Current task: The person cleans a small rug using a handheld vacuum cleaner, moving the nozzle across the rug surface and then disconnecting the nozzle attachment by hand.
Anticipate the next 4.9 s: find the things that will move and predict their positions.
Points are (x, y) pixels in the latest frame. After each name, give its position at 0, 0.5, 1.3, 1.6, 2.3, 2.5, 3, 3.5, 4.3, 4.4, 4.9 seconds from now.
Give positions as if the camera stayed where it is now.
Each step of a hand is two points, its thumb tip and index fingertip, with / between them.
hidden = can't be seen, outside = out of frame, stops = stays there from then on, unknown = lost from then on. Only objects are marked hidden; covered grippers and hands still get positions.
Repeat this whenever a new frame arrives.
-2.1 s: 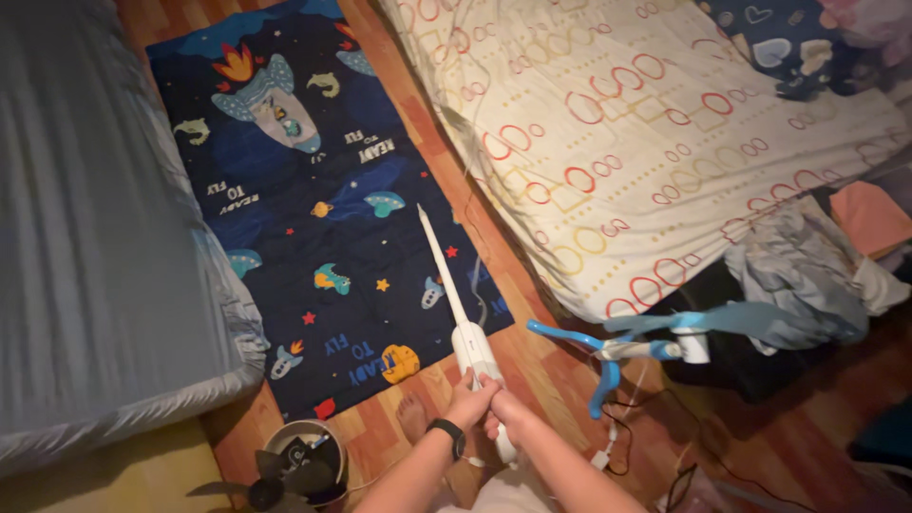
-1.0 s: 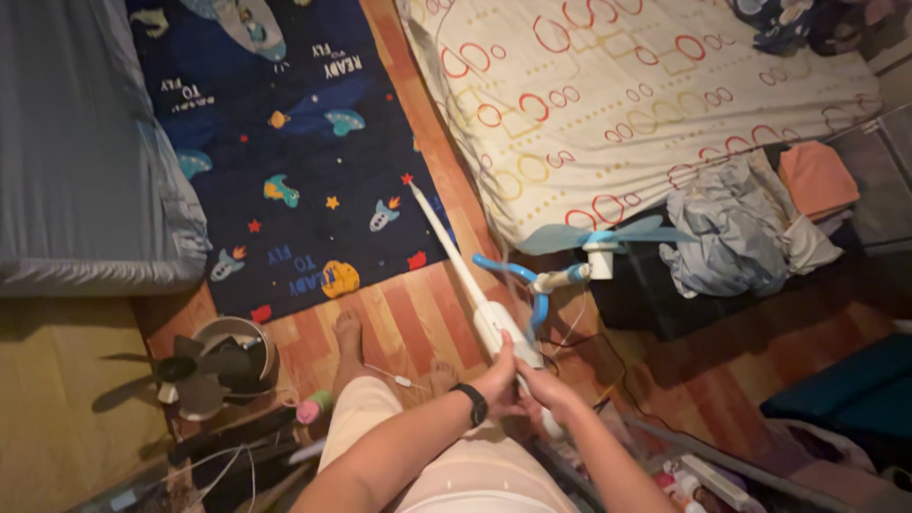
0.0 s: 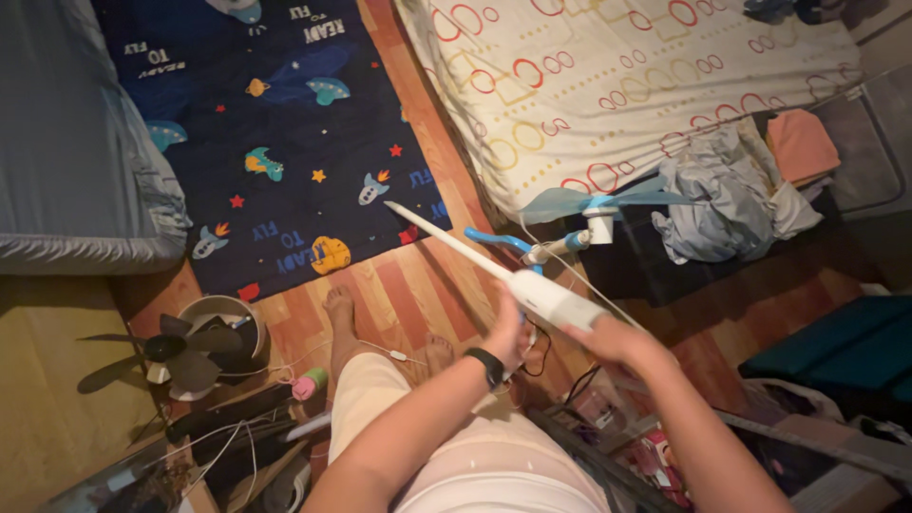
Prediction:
white handheld vacuum cleaner: (542, 296) (523, 258) (527, 259) (526, 259) (470, 254) (449, 280) (385, 322) (331, 277) (334, 284) (332, 280) (374, 299)
left hand: (500, 283)/(526, 301) (474, 249)/(525, 256) (474, 253)/(514, 258) (468, 253)/(509, 254) (455, 252)/(460, 246) (433, 274)/(439, 271) (401, 309)/(370, 310) (350, 267)/(308, 275) (294, 301)/(341, 296) (292, 292)/(346, 285) (368, 295)/(421, 326)
right hand: (563, 328)/(578, 320) (534, 295)/(563, 286) (532, 303)/(556, 301) (535, 301)/(560, 298) (497, 292)/(503, 274) (479, 305)/(494, 319) (417, 327)/(440, 357) (365, 286)/(377, 315) (362, 286)/(361, 280) (363, 284)/(362, 277) (403, 301)/(398, 293)

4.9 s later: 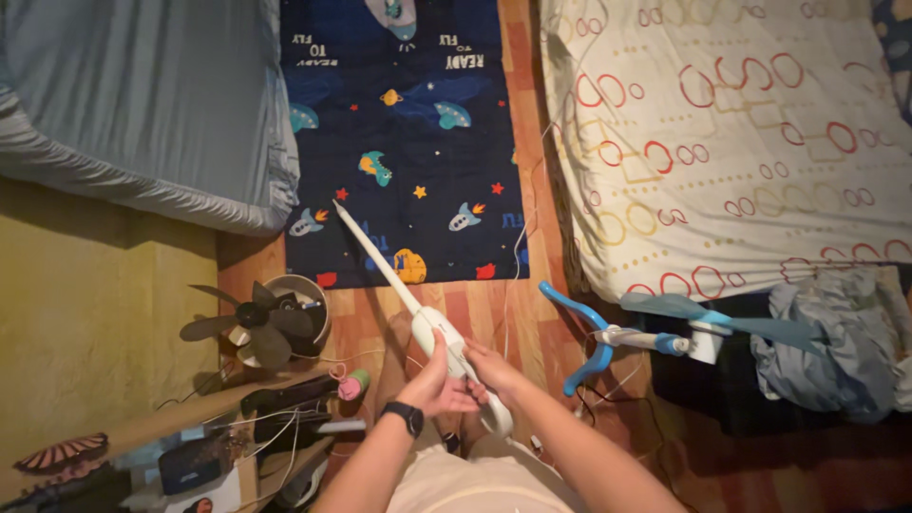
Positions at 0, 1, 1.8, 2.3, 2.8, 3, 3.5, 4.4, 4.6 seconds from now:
white handheld vacuum cleaner: (437, 336) (500, 348) (512, 365) (514, 369) (509, 359) (512, 378) (562, 418) (467, 354) (445, 353)
left hand: (435, 332)/(475, 377) (488, 350)/(539, 405) (507, 364)/(552, 429) (518, 369)/(559, 439) (510, 361)/(551, 423) (524, 381)/(564, 449) (589, 421)/(620, 511) (479, 351)/(515, 391) (450, 345)/(492, 378)
right hand: (466, 349)/(461, 336) (519, 364)/(511, 350) (540, 385)/(531, 374) (544, 391)/(536, 379) (538, 380)/(528, 370) (549, 399)/(538, 383) (604, 452)/(591, 437) (499, 362)/(491, 351) (475, 355)/(471, 344)

